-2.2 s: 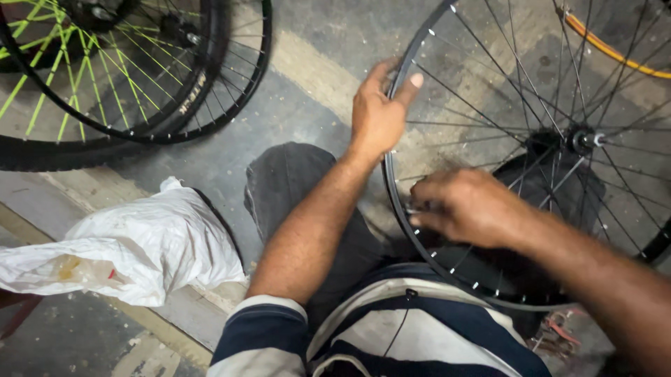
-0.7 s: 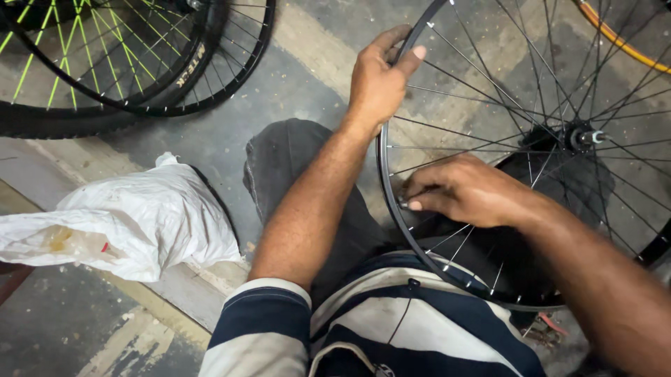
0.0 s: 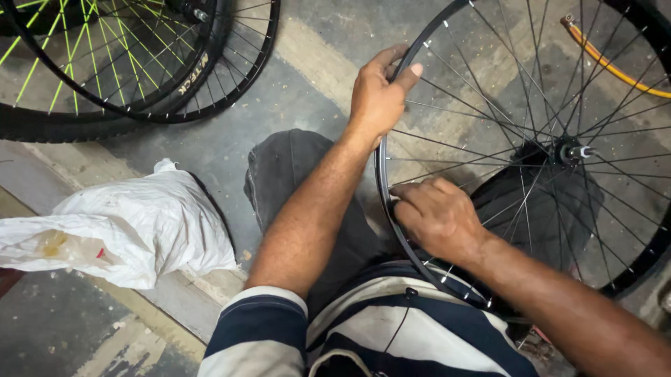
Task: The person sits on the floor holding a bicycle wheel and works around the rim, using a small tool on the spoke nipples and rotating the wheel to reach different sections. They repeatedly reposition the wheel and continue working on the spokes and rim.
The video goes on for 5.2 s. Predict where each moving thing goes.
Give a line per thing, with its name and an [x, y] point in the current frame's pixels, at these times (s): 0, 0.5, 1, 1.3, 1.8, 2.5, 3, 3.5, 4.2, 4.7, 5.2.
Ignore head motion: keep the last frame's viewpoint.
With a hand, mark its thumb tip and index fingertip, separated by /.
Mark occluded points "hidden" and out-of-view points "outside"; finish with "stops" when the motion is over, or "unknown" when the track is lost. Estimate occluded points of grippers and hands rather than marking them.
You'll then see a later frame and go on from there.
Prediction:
black spoked bicycle wheel without tire: [550, 151] [549, 153] [550, 153] [549, 156] [543, 153] [550, 152] [545, 152] [547, 153] [540, 160] [551, 147] [554, 148]
small round silver spoke wrench: [402, 214] [401, 216] [402, 213] [403, 212] [404, 214] [404, 216] [396, 218] [403, 214] [412, 210] [419, 207] [412, 211]
left hand: [420, 66]/[407, 46] [416, 70]/[405, 51] [417, 69]/[404, 51] [415, 71]/[403, 53] [414, 68]/[402, 51] [419, 69]/[405, 50] [407, 69]/[398, 52] [415, 70]/[402, 50] [416, 73]/[408, 63] [415, 73]/[403, 51] [421, 66]/[409, 45]
right hand: [404, 223]/[402, 210] [410, 224]/[404, 203] [413, 236]/[405, 213] [405, 231]/[394, 207] [410, 213]/[398, 186] [412, 229]/[402, 207] [407, 229]/[405, 209] [409, 231]/[397, 213] [421, 262]/[430, 250] [421, 229]/[422, 213] [422, 232]/[416, 212]

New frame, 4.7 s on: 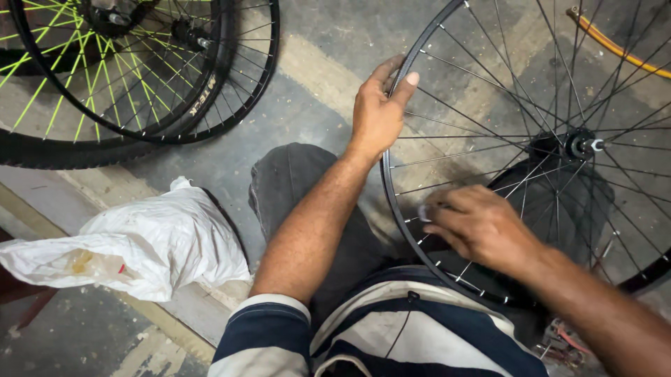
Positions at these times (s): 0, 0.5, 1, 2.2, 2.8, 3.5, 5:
black spoked bicycle wheel without tire: [561, 145] [563, 145] [567, 143] [534, 147] [551, 143] [536, 137] [531, 143]
small round silver spoke wrench: [425, 213] [418, 217] [421, 217] hidden [432, 196] [395, 190] hidden
left hand: [414, 80]/[402, 59] [419, 73]/[407, 53] [421, 74]/[407, 51] [403, 72]/[398, 65] [409, 73]/[400, 60] [403, 71]/[391, 56] [403, 67]/[394, 53]
right hand: [428, 234]/[428, 218] [430, 237]/[423, 218] [428, 237]/[415, 202] [410, 231]/[406, 219] [436, 217]/[437, 201] [402, 199]/[402, 183] [402, 200]/[399, 181]

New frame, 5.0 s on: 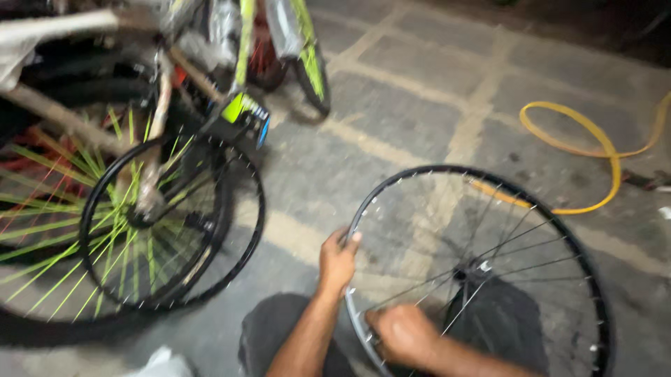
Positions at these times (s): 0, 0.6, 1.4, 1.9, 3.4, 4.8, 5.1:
black spoked bicycle wheel without tire: [474, 276] [487, 276] [489, 276] [491, 277] [487, 272] [487, 278] [476, 279]
small round silver spoke wrench: hidden [385, 345] [389, 353] hidden hidden [407, 347] [392, 347]
left hand: [361, 231]/[353, 222] [367, 236]/[360, 228] [369, 236]/[358, 227] [371, 236]/[358, 226] [340, 229]/[363, 230] [364, 229]/[360, 224] [347, 227]/[354, 236]
right hand: [384, 347]/[377, 328] [395, 362]/[384, 340] [398, 365]/[390, 346] [400, 366]/[389, 348] [387, 349]/[382, 337] [419, 372]/[413, 353] [368, 353]/[368, 343]

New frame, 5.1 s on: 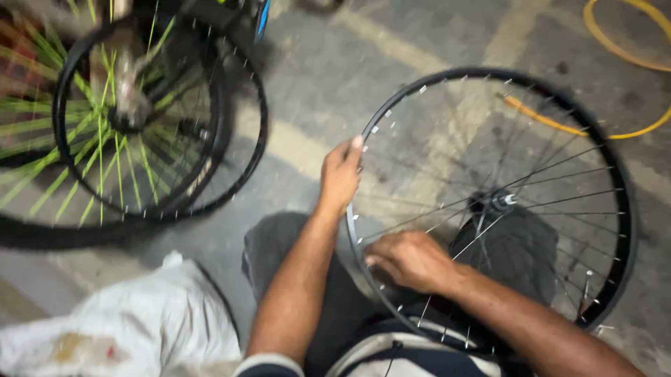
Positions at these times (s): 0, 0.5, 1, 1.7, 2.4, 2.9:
small round silver spoke wrench: [396, 264] [372, 262] [371, 259] [383, 264] stops
left hand: [358, 142]/[365, 152] [359, 143]/[362, 140] [358, 145]/[358, 140] [367, 144]/[369, 144] [369, 140]/[371, 142] [371, 138]/[376, 140]
right hand: [372, 267]/[372, 258] [379, 272]/[369, 256] [374, 277]/[368, 258] [381, 289]/[376, 263] [391, 289]/[379, 256] [388, 284]/[388, 269]

